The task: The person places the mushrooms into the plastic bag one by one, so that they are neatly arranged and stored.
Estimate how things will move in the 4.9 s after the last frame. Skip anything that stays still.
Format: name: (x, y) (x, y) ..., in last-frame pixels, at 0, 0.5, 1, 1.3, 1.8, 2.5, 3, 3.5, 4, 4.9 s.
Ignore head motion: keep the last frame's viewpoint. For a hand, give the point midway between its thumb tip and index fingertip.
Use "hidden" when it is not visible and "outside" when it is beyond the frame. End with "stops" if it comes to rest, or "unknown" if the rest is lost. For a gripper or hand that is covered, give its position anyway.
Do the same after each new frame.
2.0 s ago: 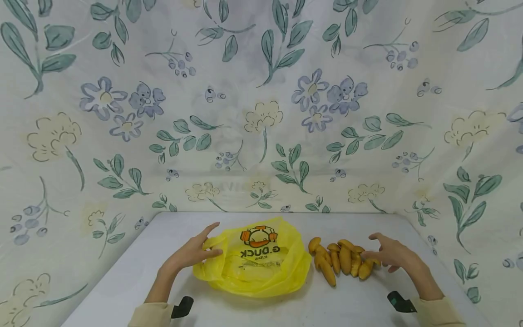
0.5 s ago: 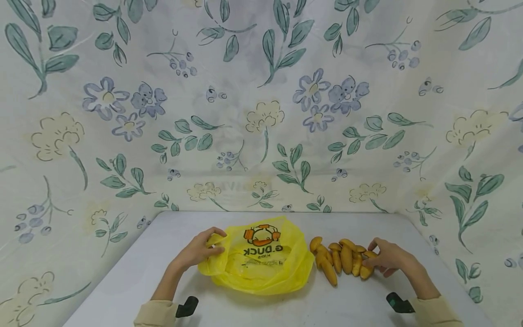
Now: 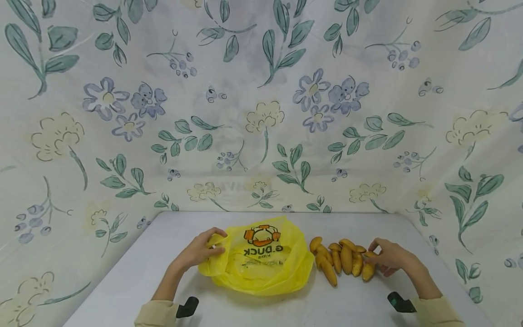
small yellow-brown mushroom: (369, 266) (372, 263) (374, 258) (374, 256) (372, 252) (368, 249) (360, 245) (352, 243) (344, 238) (321, 235)
right hand: (353, 254) (355, 250) (356, 246) (357, 244) (355, 241) (350, 238) (342, 234) (334, 232) (326, 228) (303, 224)

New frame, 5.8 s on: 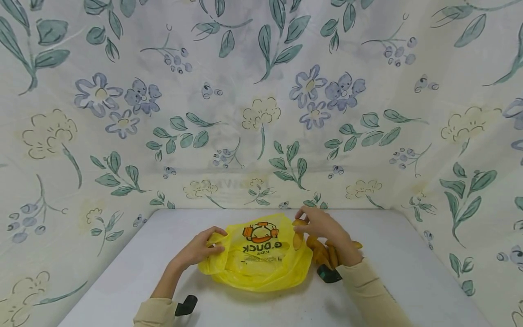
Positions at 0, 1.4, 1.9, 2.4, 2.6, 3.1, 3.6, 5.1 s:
small yellow-brown mushroom: (298, 234) (271, 244) (262, 252) (252, 253) (248, 254) (243, 254) (241, 255) (240, 257)
right hand: (282, 224) (253, 233) (245, 240) (238, 241) (234, 242) (230, 241) (228, 243) (235, 240)

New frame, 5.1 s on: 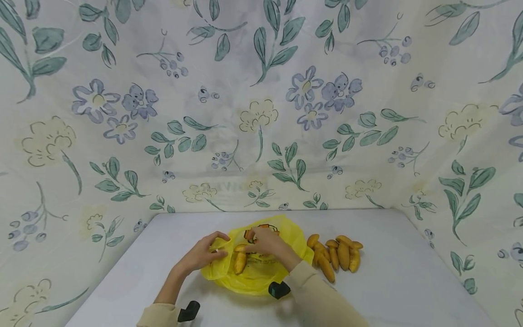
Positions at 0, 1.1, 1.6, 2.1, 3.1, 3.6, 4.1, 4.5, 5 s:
right hand: (235, 242) (255, 235) (267, 235) (281, 236) (304, 236) (313, 235) (318, 237) (323, 239) (326, 243)

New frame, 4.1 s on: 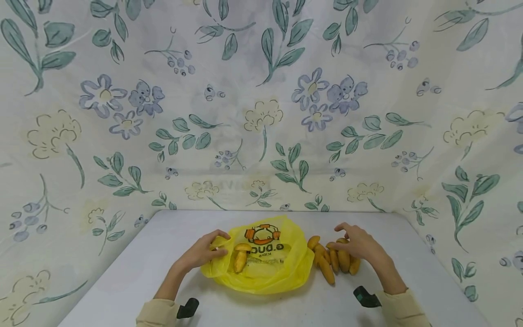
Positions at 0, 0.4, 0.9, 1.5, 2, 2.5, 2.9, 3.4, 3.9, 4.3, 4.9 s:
large yellow-brown mushroom: (344, 256) (344, 256) (345, 256) (344, 256) (344, 255) (346, 253) (345, 251) (344, 248) (343, 246) (342, 244) (341, 241)
right hand: (319, 237) (324, 240) (327, 244) (328, 244) (329, 244) (331, 241) (331, 239) (330, 237) (329, 234) (326, 232) (326, 229)

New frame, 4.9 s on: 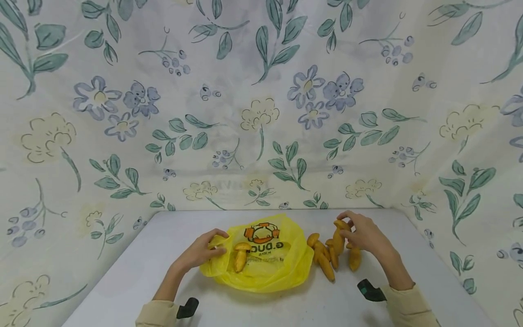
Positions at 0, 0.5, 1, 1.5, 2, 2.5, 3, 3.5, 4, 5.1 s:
large yellow-brown mushroom: (339, 238) (337, 237) (329, 237) (319, 235) (310, 232) (303, 231) (298, 232) (292, 234) (285, 237) (282, 245)
right hand: (324, 227) (322, 226) (314, 224) (304, 222) (296, 219) (289, 219) (283, 220) (278, 222) (272, 223) (268, 232)

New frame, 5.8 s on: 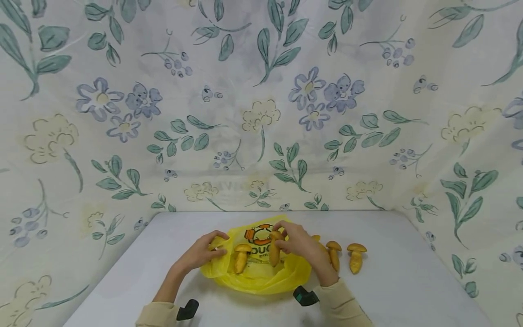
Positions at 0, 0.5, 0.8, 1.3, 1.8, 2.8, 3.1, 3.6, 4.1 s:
large yellow-brown mushroom: (275, 249) (270, 251) (268, 252) (263, 255) (257, 258) stops
right hand: (261, 236) (256, 238) (253, 240) (249, 242) (245, 244) (243, 244) (243, 246) (244, 245) (248, 244)

